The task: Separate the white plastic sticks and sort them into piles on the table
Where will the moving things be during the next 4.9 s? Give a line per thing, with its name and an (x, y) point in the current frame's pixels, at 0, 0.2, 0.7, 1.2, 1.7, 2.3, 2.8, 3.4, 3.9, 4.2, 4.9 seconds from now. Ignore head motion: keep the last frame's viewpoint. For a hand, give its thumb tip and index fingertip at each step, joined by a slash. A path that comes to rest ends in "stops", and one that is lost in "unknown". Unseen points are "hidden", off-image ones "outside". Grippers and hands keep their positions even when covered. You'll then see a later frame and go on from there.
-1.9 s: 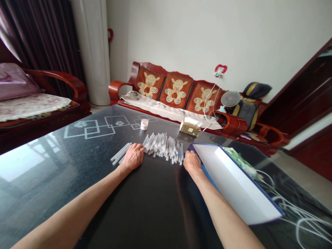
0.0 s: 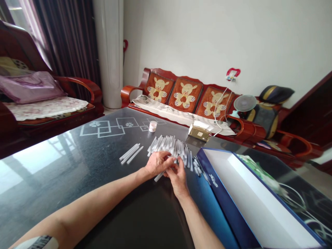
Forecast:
white plastic stick: (165, 171) (168, 163) (157, 158) (159, 159) (158, 160) stops
left hand: (172, 158)/(171, 157) (173, 160)/(173, 159) (169, 162)/(169, 160) stops
right hand: (167, 165)/(176, 156) (164, 167)/(171, 156) (174, 160)/(171, 162) (175, 161)/(173, 162) (175, 160)/(172, 163) (173, 161)/(173, 161) (174, 161)/(173, 160) (174, 162)/(173, 162) (193, 163)/(191, 161) (187, 162)/(184, 158) (179, 164)/(178, 164)

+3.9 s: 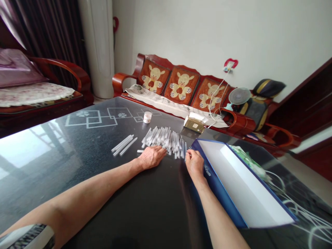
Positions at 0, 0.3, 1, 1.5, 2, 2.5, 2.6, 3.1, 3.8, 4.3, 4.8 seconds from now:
white plastic stick: (153, 152) (152, 151) (151, 151) (149, 151) (148, 150) (166, 157) (168, 157) (169, 153) (165, 155) (168, 156) (167, 157)
left hand: (166, 154)/(163, 154) (166, 154)/(164, 154) (165, 155)/(164, 154) (164, 156)/(162, 156) (160, 153)/(164, 150) (171, 165)/(178, 164) (172, 169)/(179, 170) (167, 156)/(169, 153) (165, 157)/(166, 157) (171, 157)/(168, 163) (170, 156)/(168, 161)
right hand: (188, 153)/(186, 152) (182, 153)/(180, 149) (174, 155)/(173, 155) (168, 157)/(165, 154) (195, 153)/(191, 153) (179, 150)/(175, 150) (181, 149)/(175, 150) (184, 150)/(184, 153) (175, 151)/(172, 153) (176, 152)/(172, 154) (181, 151)/(178, 153)

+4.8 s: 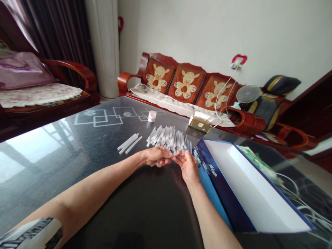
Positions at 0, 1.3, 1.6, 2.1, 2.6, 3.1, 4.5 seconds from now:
white plastic stick: (171, 156) (157, 142) (139, 133) (126, 140) (127, 141) (130, 145) (130, 145)
left hand: (174, 155)/(172, 160) (164, 145)/(164, 143) (145, 130)/(145, 130) (130, 133)/(130, 135) (133, 129)/(133, 131) (167, 150)/(166, 152) (171, 139)/(173, 140)
right hand: (186, 150)/(182, 152) (179, 161)/(176, 158) (179, 161)/(176, 159) (179, 162)/(175, 159) (180, 162)/(176, 159) (189, 157)/(188, 153) (167, 155)/(165, 153)

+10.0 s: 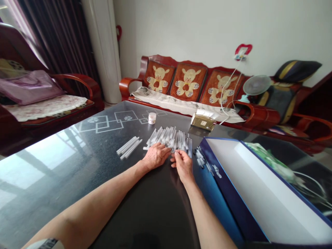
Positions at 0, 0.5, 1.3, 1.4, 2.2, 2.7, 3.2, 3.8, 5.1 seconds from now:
white plastic stick: (158, 150) (159, 150) (160, 151) (160, 151) (161, 146) (172, 150) (171, 153) stops
left hand: (171, 153)/(170, 152) (171, 153)/(170, 152) (172, 157)/(172, 154) (171, 156)/(172, 154) (172, 152)/(175, 150) (170, 140)/(167, 138) (172, 155)/(171, 155) (175, 156)/(173, 157) (175, 151)/(173, 157)

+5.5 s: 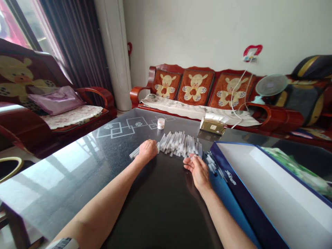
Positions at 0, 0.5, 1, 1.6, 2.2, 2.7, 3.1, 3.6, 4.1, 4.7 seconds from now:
white plastic stick: (149, 147) (147, 148) (144, 154) stops
white plastic stick: hidden hidden hidden hidden (200, 152) (203, 147) (172, 154) (169, 157) stops
left hand: (155, 146)/(155, 147) (151, 146)/(153, 146) (160, 149)/(162, 144) (159, 148)/(162, 144) (161, 147)/(164, 145) (164, 147)/(167, 144) (173, 143)/(176, 145) (181, 160)/(178, 160) stops
right hand: (192, 155)/(189, 155) (193, 155)/(189, 155) (185, 159)/(182, 156) (210, 164)/(207, 160) (199, 157)/(199, 155) (203, 155)/(205, 152) (173, 164)/(175, 162) (189, 156)/(186, 159) (185, 156)/(184, 160) (186, 156)/(183, 160)

